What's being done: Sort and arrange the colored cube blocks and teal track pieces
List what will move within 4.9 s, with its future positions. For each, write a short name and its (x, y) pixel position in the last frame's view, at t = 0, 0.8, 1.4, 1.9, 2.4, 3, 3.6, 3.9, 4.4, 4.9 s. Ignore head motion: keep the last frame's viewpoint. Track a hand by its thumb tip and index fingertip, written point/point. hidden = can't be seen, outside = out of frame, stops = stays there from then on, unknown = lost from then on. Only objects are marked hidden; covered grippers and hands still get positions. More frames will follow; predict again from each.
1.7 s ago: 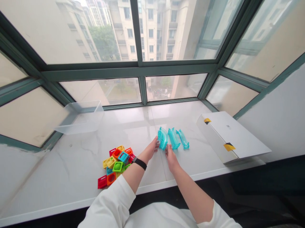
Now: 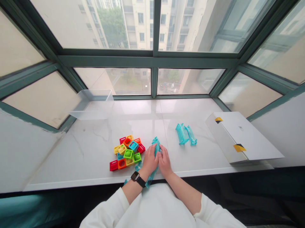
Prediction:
curved teal track piece: (150, 180) (160, 168) (164, 147) stops
curved teal track piece: (138, 167) (138, 167) (142, 166) (145, 165) (147, 151) (151, 145) stops
left hand: (157, 152)/(158, 145) (157, 149)/(157, 143) (152, 152)/(152, 144) (140, 173)/(141, 167) (146, 158)/(146, 160) (150, 150)/(150, 149) (149, 148)/(149, 150) (145, 149)/(145, 148) (159, 148)/(159, 147) (180, 140)/(175, 137)
right hand: (160, 153)/(159, 146) (165, 162)/(161, 164) (168, 149)/(167, 147) (151, 167)/(147, 169) (161, 147)/(162, 146) (160, 145)/(161, 147) (162, 142)/(162, 145) (179, 131)/(179, 127) (177, 134)/(186, 127) (178, 142)/(183, 133)

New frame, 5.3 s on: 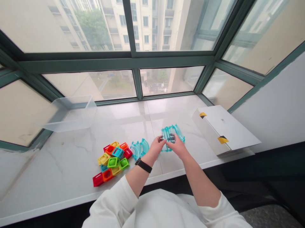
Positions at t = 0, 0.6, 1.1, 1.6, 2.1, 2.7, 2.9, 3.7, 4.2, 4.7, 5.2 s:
stack of straight teal track pieces: (167, 137) (143, 145) (146, 144) (148, 146) (151, 148) (151, 148) hidden hidden hidden hidden hidden
wavy teal track piece: (180, 134) (180, 134) (180, 134) (180, 134) (177, 132) (165, 137) (145, 153) (138, 172) (136, 170) stops
wavy teal track piece: (179, 132) (179, 132) (179, 132) (179, 132) (177, 131) (166, 135) (147, 149) (162, 136) (150, 134) (139, 139) (140, 137)
left hand: (167, 139)/(163, 136) (141, 147)/(132, 140) (146, 155)/(142, 144) (146, 156)/(145, 142) (146, 159)/(145, 147) (143, 161)/(143, 154) (150, 162)/(147, 153) (135, 168)/(140, 168) (134, 167)/(140, 159) (137, 165)/(142, 160) (138, 167)/(143, 161)
right hand: (166, 142)/(169, 135) (144, 150)/(146, 143) (150, 148)/(151, 140) (152, 146)/(155, 138) (174, 134)/(177, 128) (165, 142)/(167, 138) (148, 155)/(149, 147) (163, 145)/(164, 142) (155, 138)/(154, 133) (145, 139)/(141, 135) (146, 138)/(144, 139)

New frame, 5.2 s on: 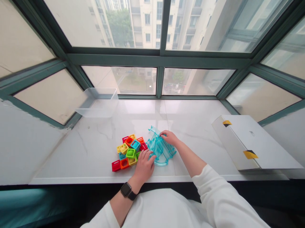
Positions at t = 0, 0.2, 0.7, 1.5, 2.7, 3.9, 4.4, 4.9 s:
left hand: (152, 162)/(157, 157) (152, 163)/(156, 156) (152, 161)/(157, 153) (135, 158)/(136, 152) (145, 169)/(142, 178) (150, 164)/(152, 162) (149, 161)/(153, 161) (146, 160)/(151, 159)
right hand: (162, 136)/(159, 137) (163, 137)/(161, 137) (165, 134)/(159, 131) (186, 155)/(184, 151) (184, 155)/(182, 151) (184, 151)/(183, 147) (168, 136)/(166, 131) (166, 139)/(162, 138)

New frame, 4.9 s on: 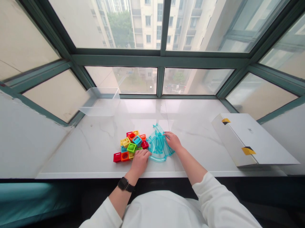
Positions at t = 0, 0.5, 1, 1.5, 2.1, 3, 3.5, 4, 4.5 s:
wavy teal track piece: (156, 159) (156, 159) (156, 161) (144, 153) (175, 154) (167, 149) (165, 147) (165, 146) (181, 142)
left hand: (147, 156)/(151, 156) (148, 157)/(153, 157) (145, 159)/(150, 157) (142, 155)/(143, 155) (168, 159)/(169, 158) (161, 156)/(163, 153) (166, 156)/(163, 148) (167, 158)/(163, 149) (154, 158)/(154, 157)
right hand: (166, 137)/(162, 136) (172, 140)/(169, 136) (165, 155)/(166, 148) (168, 154)/(167, 147) (171, 157)/(168, 152) (166, 160)/(166, 150) (171, 158)/(165, 152) (168, 160)/(167, 153) (186, 154)/(183, 150)

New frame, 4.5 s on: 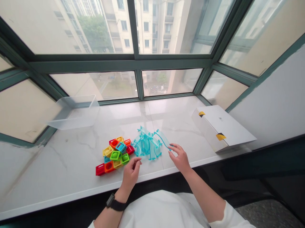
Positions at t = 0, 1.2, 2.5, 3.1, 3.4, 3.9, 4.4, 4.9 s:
wavy teal track piece: (163, 140) (181, 130) stops
right hand: (170, 151)/(168, 147) (183, 138)/(183, 135) (184, 138)/(183, 136) (183, 138)/(183, 136) (183, 139)/(183, 137) (183, 139)/(183, 137) (156, 161)/(153, 160) (157, 162)/(154, 163)

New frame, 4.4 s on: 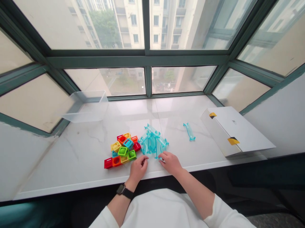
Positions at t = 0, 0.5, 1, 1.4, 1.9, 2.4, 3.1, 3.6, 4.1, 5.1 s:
straight teal track piece: (158, 147) (158, 147) (158, 147) (156, 147) (146, 150) (152, 152) (159, 156) (158, 156) (152, 149) (153, 152)
left hand: (146, 161)/(148, 160) (149, 161)/(150, 159) (157, 158)/(156, 160) (153, 156)/(153, 162) (144, 159)/(143, 166) (150, 162)/(149, 166) (154, 163)/(152, 170) (154, 162)/(152, 169) (150, 157)/(150, 165) (161, 159)/(163, 162)
right hand: (161, 160)/(159, 159) (162, 161)/(159, 162) (165, 160)/(160, 160) (165, 161)/(163, 155) (164, 159)/(161, 157) (152, 162)/(152, 160) (160, 147)/(159, 154) (161, 148)/(159, 153) (155, 165)/(151, 156) (164, 161)/(162, 156)

